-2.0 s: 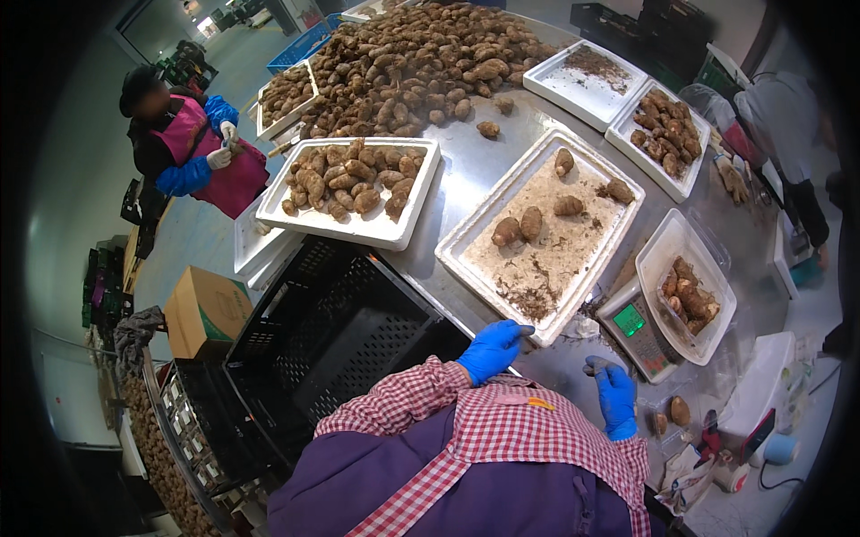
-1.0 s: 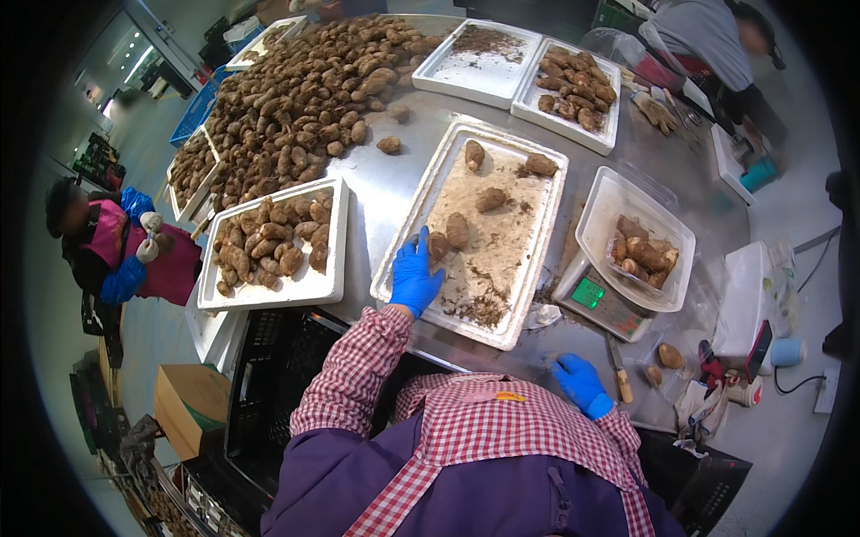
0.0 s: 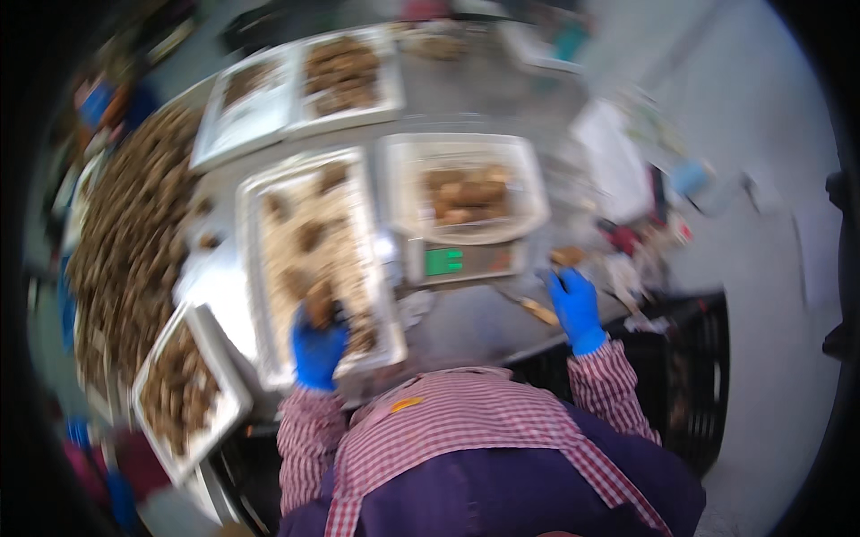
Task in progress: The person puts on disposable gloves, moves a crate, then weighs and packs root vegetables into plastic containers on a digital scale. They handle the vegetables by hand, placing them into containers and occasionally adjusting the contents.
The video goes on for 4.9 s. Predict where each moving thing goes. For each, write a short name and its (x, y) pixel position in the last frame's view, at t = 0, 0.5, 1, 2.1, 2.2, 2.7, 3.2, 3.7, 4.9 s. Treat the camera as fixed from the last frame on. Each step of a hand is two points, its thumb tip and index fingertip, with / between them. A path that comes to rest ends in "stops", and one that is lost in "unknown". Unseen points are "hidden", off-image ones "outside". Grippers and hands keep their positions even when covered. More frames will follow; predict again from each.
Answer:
plump brown taro root: (320, 303) (338, 267) (310, 339) (334, 344) (333, 344) (333, 331) (322, 372) (347, 350) (355, 340)
clear plastic clamshell container: (570, 179) (570, 179) (570, 179) (532, 137) (533, 138) (566, 53) (338, 285) (319, 321) (323, 323)
left hand: (301, 305)/(323, 293) (316, 272)/(339, 255) (294, 347)/(307, 327) (318, 347)/(331, 334) (323, 344)/(331, 334) (319, 343)/(325, 323) (308, 394)/(324, 350) (340, 367)/(335, 336) (303, 266)/(283, 263)
right hand: (543, 287)/(549, 282) (715, 288)/(716, 286) (609, 164)/(608, 159) (530, 117)/(533, 114) (531, 120)/(536, 114) (564, 73)/(555, 73) (391, 312)/(386, 315) (387, 332)/(378, 323) (382, 329)/(396, 321)

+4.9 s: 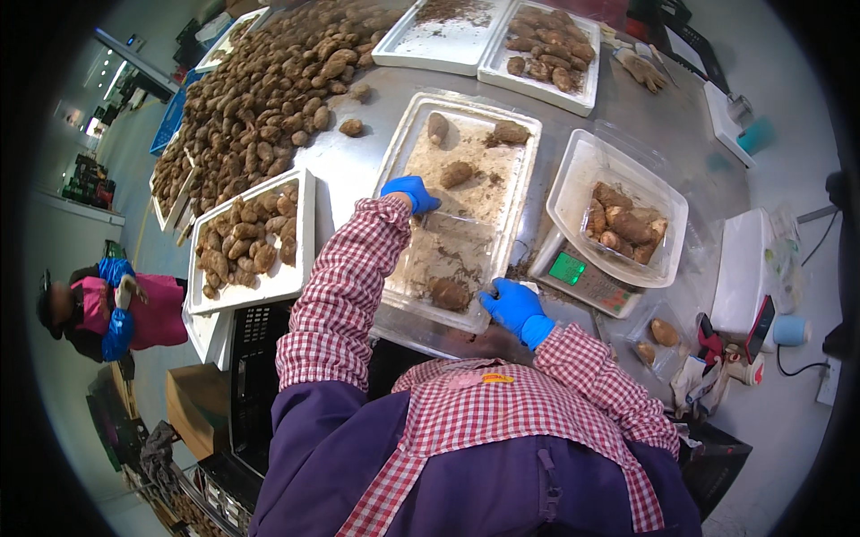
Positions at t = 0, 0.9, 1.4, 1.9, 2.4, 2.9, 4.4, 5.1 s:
oval brown taro root: hidden (522, 276) (535, 291) (529, 296) (462, 265) (480, 246) stops
tapered brown taro root: (457, 175) (457, 175) (457, 175) (457, 175) (457, 175) (456, 174) (539, 289) (487, 268)
left hand: (437, 198)/(417, 185) (517, 290)/(508, 247) (518, 299)/(529, 272) (523, 312)/(519, 263) (461, 286)/(469, 246) (453, 186)/(448, 158) (528, 294)/(520, 267) (489, 272)/(484, 244)
right hand: (477, 295)/(492, 296) (532, 290)/(529, 265) (557, 314)/(558, 279) (544, 319)/(549, 278) (517, 285)/(507, 284) (500, 303)/(493, 304) (537, 308)/(533, 291) (535, 308)/(514, 318)

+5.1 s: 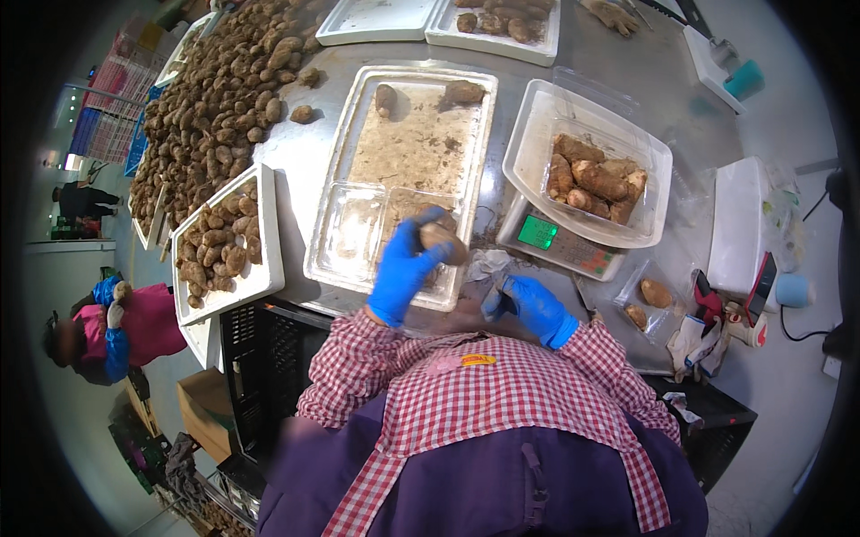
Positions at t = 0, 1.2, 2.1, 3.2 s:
tapered brown taro root: (442, 243) (474, 254) (510, 270) (521, 272)
left hand: (445, 247)/(439, 217) (453, 249)/(461, 239) (474, 251)/(480, 243) (479, 280)/(493, 258)
right hand: (504, 280)/(483, 292) (493, 264)/(479, 264) (519, 292)/(523, 256) (520, 287)/(528, 250)

